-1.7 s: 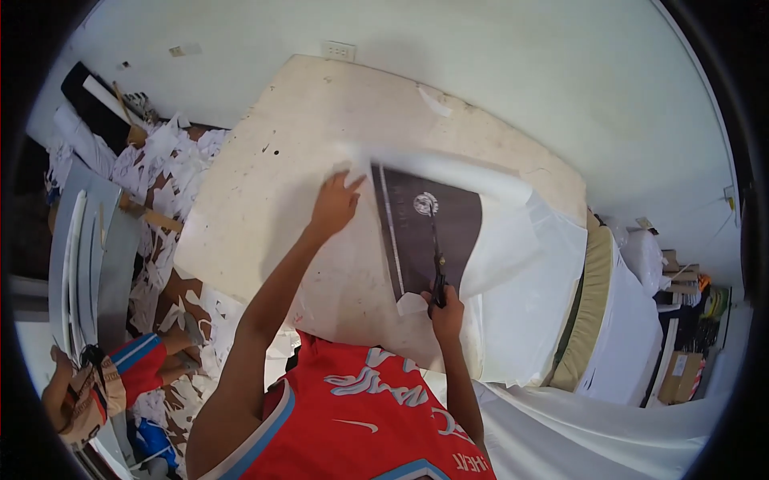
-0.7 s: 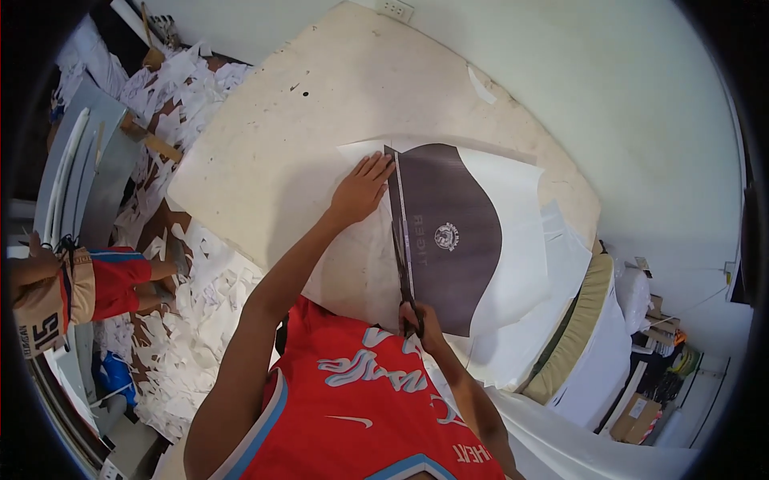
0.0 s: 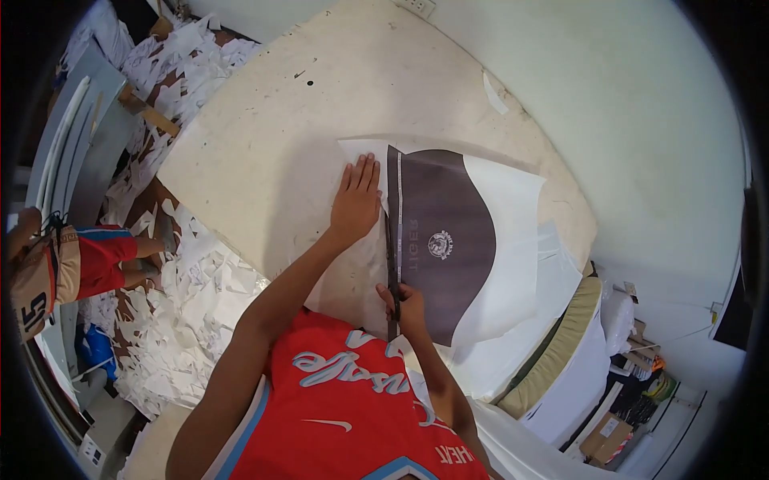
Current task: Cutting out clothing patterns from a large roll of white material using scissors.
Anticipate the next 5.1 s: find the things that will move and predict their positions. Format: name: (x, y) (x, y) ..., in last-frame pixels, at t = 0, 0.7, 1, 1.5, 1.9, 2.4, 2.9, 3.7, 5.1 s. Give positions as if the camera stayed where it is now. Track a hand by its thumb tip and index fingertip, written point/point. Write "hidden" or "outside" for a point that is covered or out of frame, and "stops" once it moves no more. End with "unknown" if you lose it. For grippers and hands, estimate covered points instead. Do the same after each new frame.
black scissors: (393, 282) (390, 274) (390, 272) (389, 198) (407, 287) (422, 272) (457, 237) (376, 231) (386, 261)
gray sleeve pattern sheet with tiger logo: (442, 245) (441, 241) (441, 241) (441, 241) (444, 247) (421, 207) (444, 166) (365, 105) (375, 172)
left hand: (379, 192)/(376, 163) (378, 189)/(376, 161) (378, 190)/(376, 160) (375, 191)/(374, 160) (403, 212)/(412, 203) (384, 156)/(389, 129) (360, 166)/(357, 175) (336, 124)/(335, 92) (390, 226)/(399, 201)
right hand: (379, 287)/(387, 303) (374, 281)/(383, 295) (373, 277)/(382, 294) (375, 216)/(386, 238) (388, 306)/(393, 318) (402, 297)/(418, 298) (432, 261)/(448, 271) (348, 270)/(373, 274) (366, 268)/(361, 288)

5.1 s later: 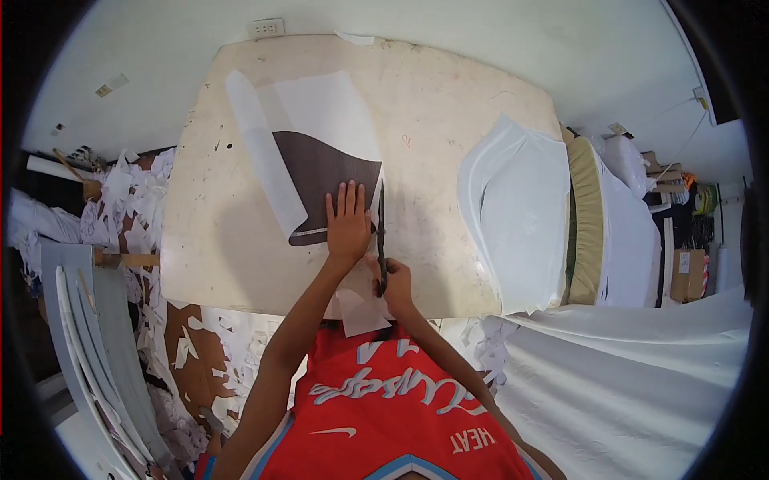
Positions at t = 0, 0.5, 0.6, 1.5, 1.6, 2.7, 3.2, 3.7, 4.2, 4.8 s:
black scissors: (381, 240) (388, 203) (369, 194) (409, 246) (380, 283) (358, 286) (358, 268) (351, 254) (350, 247) (354, 237)
gray sleeve pattern sheet with tiger logo: (324, 178) (347, 177) (338, 173) (376, 170) (382, 171) (408, 161) (396, 156) (376, 147) (343, 138) (330, 135)
left hand: (367, 210)/(360, 186) (348, 207)/(348, 182) (330, 215)/(329, 190) (290, 246)/(289, 227) (299, 252)/(299, 233) (337, 239)/(337, 247) (331, 240)/(328, 247) (329, 247)/(325, 255) (280, 234)/(278, 234) (289, 232)/(290, 208)
right hand: (368, 257)/(376, 276) (366, 227)/(378, 228) (357, 225)/(373, 221) (399, 263)/(415, 263) (386, 309)/(397, 311) (354, 312)/(365, 324) (360, 293)/(373, 301) (353, 274)/(370, 279) (358, 272)/(381, 270) (377, 258)/(396, 249)

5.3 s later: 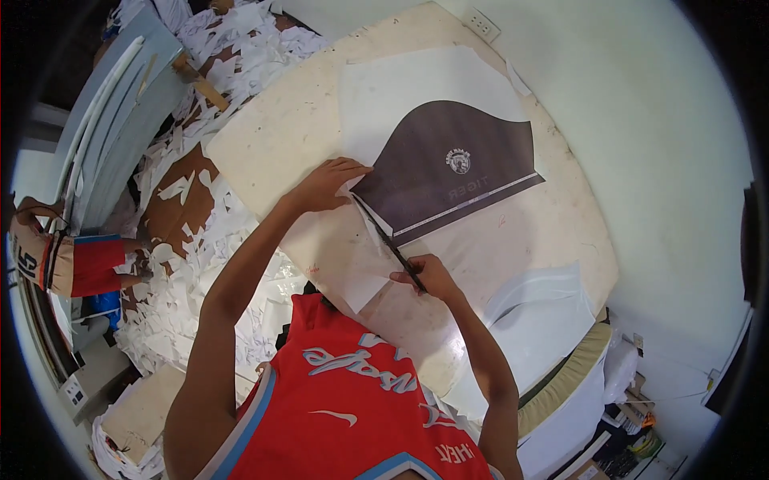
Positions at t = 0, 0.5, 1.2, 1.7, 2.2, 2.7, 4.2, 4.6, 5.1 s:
black scissors: (394, 250) (402, 287) (396, 279) (399, 268) (400, 271) (398, 274) (383, 224) (380, 222) (369, 221)
gray sleeve pattern sheet with tiger logo: (455, 162) (427, 139) (418, 141) (417, 140) (416, 139) (414, 141) (394, 131) (395, 136) (395, 142)
left hand: (346, 198)/(370, 175) (350, 212)/(374, 201) (368, 213)/(372, 187) unknown
right hand: (391, 277)/(414, 283) (398, 321)/(418, 327) (384, 308)/(397, 322) (396, 299)/(408, 311) (394, 300)/(407, 311) (388, 299)/(398, 310) (379, 247)/(401, 259) (377, 247)/(396, 255) (368, 247)/(388, 259)

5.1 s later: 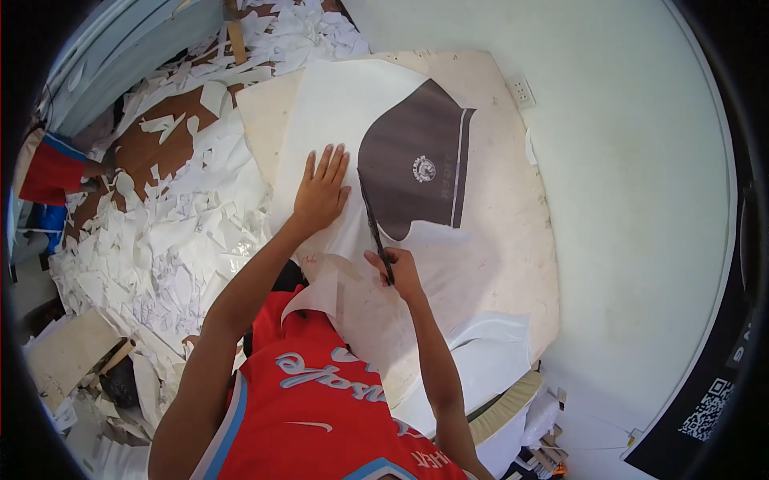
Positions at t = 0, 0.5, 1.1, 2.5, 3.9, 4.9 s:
black scissors: (374, 230) (356, 229) (348, 234) (353, 163) (368, 147) (356, 153)
gray sleeve pattern sheet with tiger logo: (421, 167) (413, 153) (401, 131) (403, 130) (411, 126) (520, 201)
white paper offcut: hidden hidden (300, 233) (309, 221) (309, 203) (294, 213)
left hand: (347, 188)/(345, 155) (333, 215)/(340, 184) (335, 174)/(336, 146) (335, 196)/(333, 166) (347, 125)/(345, 99) (298, 141)/(283, 116)
right hand: (366, 254)/(380, 270) (345, 245)/(354, 265) (335, 250)/(345, 271) (338, 161)/(347, 184) (357, 157)/(369, 175) (345, 184)/(367, 190)

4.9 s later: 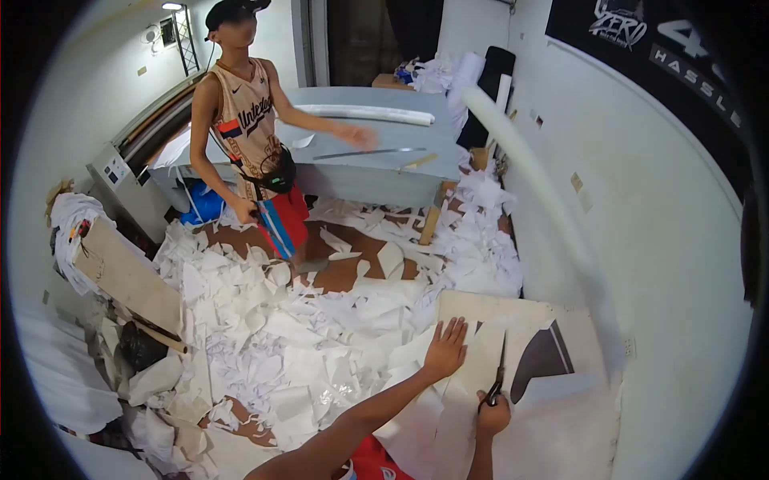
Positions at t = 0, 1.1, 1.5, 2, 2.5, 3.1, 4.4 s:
black scissors: (499, 374) (480, 410) (469, 419) (464, 438) stops
gray sleeve pattern sheet with tiger logo: (544, 364) (544, 364) (544, 364) (544, 364) (593, 437) outside outside
white paper offcut: (433, 396) (421, 389) (408, 381) hidden hidden hidden hidden
left hand: (465, 348)/(464, 324) (460, 345)/(460, 322) (441, 328)/(450, 317) (330, 338)/(325, 327) (482, 390)/(496, 371) outside (580, 470)/(582, 462)
right hand: (479, 394)/(492, 404) (456, 426)/(468, 435) (447, 436)/(462, 439) (476, 451)/(485, 439) (588, 468)/(587, 471) unknown

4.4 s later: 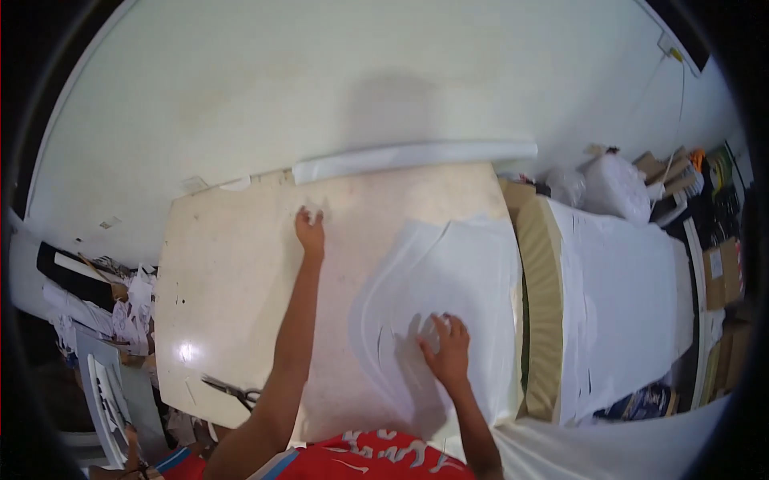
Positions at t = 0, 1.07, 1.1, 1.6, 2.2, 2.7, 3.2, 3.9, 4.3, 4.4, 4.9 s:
large gray shirt pattern sheet with white back: hidden (445, 291) (446, 293) (469, 342) (374, 330) (485, 357) (656, 367) (537, 364) (533, 371) (539, 363) (576, 328)
left hand: (318, 212)/(310, 210) (363, 341)/(409, 336) (367, 347)/(408, 332) (329, 287)/(351, 281) (218, 380)/(235, 404) (275, 353)/(295, 353) (542, 387)/(556, 383) (433, 447)/(443, 436) (473, 333)/(475, 336) (492, 321)/(490, 320) (444, 258)/(442, 239)
right hand: (420, 340)/(434, 318) (454, 333)/(442, 308) (460, 337)/(446, 315) (502, 407)/(558, 363) (460, 267)/(485, 267) (638, 292)/(627, 280) unknown

